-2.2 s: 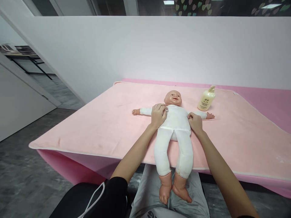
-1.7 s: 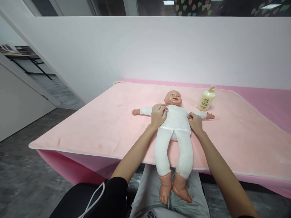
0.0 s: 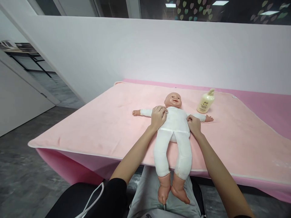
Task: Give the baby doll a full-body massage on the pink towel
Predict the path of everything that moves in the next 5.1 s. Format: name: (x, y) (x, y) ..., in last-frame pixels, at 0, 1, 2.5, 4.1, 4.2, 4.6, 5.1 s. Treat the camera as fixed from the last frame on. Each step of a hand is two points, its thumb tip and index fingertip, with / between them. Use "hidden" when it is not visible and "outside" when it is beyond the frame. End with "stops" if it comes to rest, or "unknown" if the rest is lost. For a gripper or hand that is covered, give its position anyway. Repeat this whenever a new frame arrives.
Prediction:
right hand: (190, 121)/(187, 121) (190, 122)/(187, 122) (193, 113)/(198, 108) (191, 117)/(191, 110) (189, 119)/(184, 112) (192, 114)/(196, 109) unknown

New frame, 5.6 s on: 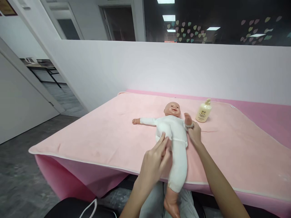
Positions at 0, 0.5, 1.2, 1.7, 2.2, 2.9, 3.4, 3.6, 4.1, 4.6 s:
left hand: (168, 152)/(171, 138) (167, 141)/(172, 132) (165, 155)/(169, 142) (160, 208)/(169, 194) (160, 132)/(156, 124) (156, 120)/(144, 117) unknown
right hand: (189, 128)/(186, 123) (188, 129)/(184, 122) (190, 124)/(189, 123) (196, 124)/(199, 123) (213, 130)/(217, 127) (181, 204)/(179, 191) (194, 191)/(207, 191) (196, 177)/(209, 174) (177, 141)/(184, 143) (182, 168)/(188, 159)

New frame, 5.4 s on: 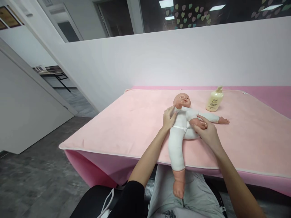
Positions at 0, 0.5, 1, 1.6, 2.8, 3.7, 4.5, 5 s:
left hand: (176, 112)/(176, 104) (172, 109)/(167, 102) (176, 113)/(177, 104) (168, 108)/(161, 102) (179, 116)/(181, 109) (179, 114)/(179, 108) (178, 114)/(178, 107) (170, 110)/(167, 103)
right hand: (194, 126)/(197, 117) (198, 162)/(202, 148) (192, 133)/(195, 122) (209, 175)/(213, 158) unknown

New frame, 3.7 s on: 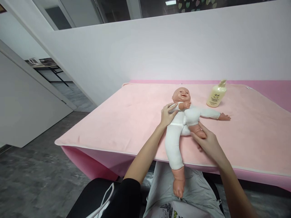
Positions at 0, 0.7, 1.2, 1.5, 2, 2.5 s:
left hand: (178, 110)/(178, 103) (177, 109)/(177, 102) (168, 105)/(165, 99) (158, 107)/(149, 102) (151, 105)/(147, 103) (152, 105)/(143, 99)
right hand: (193, 133)/(197, 122) (191, 136)/(198, 122) (206, 169)/(213, 151) (211, 183)/(216, 163) (240, 143)/(231, 145) (222, 113)/(222, 111)

